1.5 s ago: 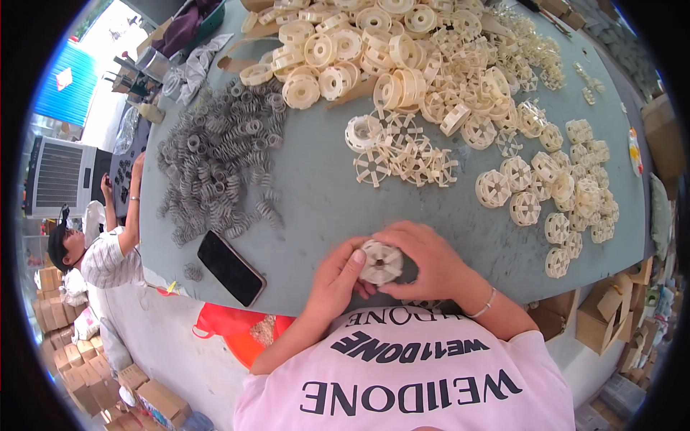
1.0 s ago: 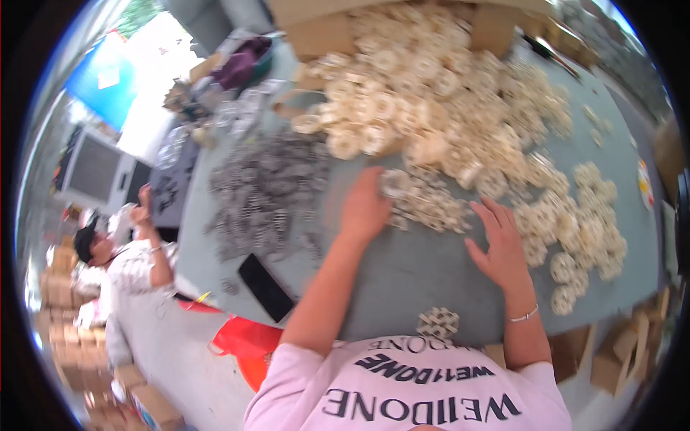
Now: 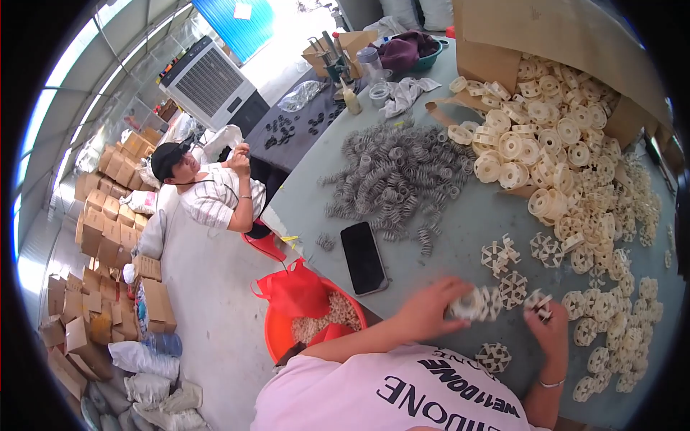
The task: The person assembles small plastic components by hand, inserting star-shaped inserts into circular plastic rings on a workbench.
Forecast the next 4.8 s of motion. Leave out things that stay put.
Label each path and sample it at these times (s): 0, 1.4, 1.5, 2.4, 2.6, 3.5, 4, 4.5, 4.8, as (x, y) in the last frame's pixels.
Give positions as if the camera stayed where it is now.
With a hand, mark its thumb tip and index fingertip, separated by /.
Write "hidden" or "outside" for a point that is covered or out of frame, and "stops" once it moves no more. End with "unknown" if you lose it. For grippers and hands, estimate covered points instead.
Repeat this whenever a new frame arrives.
cream plastic ring: (468, 306) (481, 311) stops
star-shaped plastic insert: (538, 306) (528, 304) (527, 306) (516, 315) (516, 314) (524, 303) (509, 306) (482, 312) (481, 315)
star-shaped plastic insert: (513, 289) (513, 289) (512, 329) (510, 299) (514, 295) (512, 289) stops
left hand: (464, 316)/(469, 280) (477, 320)/(486, 302) (477, 319)/(486, 302) (476, 318)/(486, 302) (478, 321)/(488, 304) (467, 333)/(478, 297) (469, 328)/(480, 299) (463, 330)/(477, 300) (468, 322)/(477, 300)
right hand: (524, 316)/(529, 308) (527, 322)/(535, 294) (527, 325)/(533, 297) (515, 334)/(520, 308) (515, 332)/(523, 305) (514, 326)/(530, 294) (500, 328)/(514, 298) (474, 333)/(492, 306) (470, 337)/(490, 309)

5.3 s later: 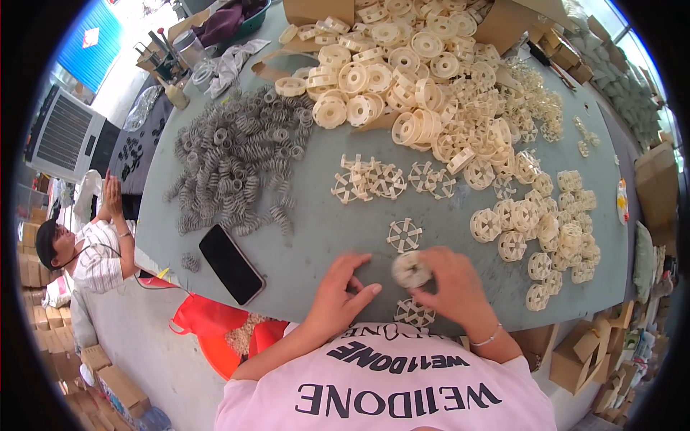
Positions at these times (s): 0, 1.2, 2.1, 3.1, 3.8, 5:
cream plastic ring: (412, 269) (467, 243) stops
star-shaped plastic insert: (412, 268) (467, 243) stops
grey metal coil spring: hidden hidden (403, 243) (395, 248) (387, 262) (380, 273)
star-shaped plastic insert: hidden hidden hidden (422, 188) (424, 195) (409, 295)
star-shaped plastic insert: hidden hidden hidden (417, 176) (417, 176) (428, 194)
left hand: (373, 289)/(368, 262) (297, 205)/(302, 189) (400, 251)/(404, 233) (389, 261)/(390, 239) (385, 277)/(387, 249) (377, 295)/(381, 254)
right hand: (415, 292)/(420, 259) (402, 262)/(398, 240) (411, 246)/(410, 234) (406, 257)/(403, 243) (430, 210)/(433, 196) (427, 221)/(435, 181)

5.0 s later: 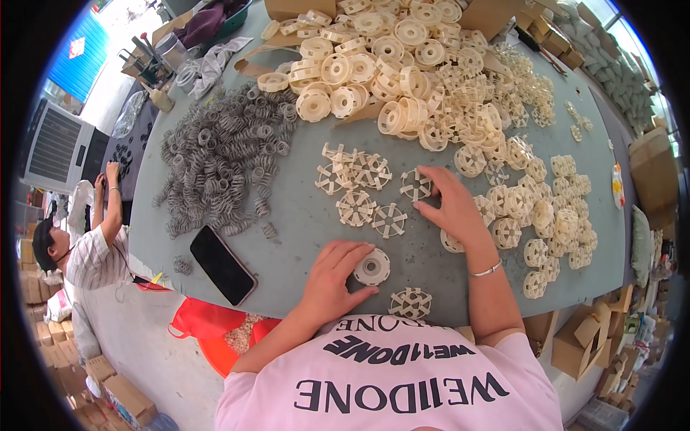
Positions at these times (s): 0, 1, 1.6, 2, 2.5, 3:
star-shaped plastic insert: (416, 184) (397, 224) (394, 231) (396, 231) (361, 259) (361, 258)
left hand: (370, 289)/(371, 247) (364, 282)/(357, 243) (358, 274)/(361, 250) (357, 272)/(359, 248) (349, 271)/(342, 243) (352, 274)/(347, 235)
right hand: (417, 211)/(423, 171) (404, 235)/(406, 203) (403, 251)/(392, 216) (403, 249)/(393, 216) (372, 280)/(362, 243) (362, 280)/(358, 243)

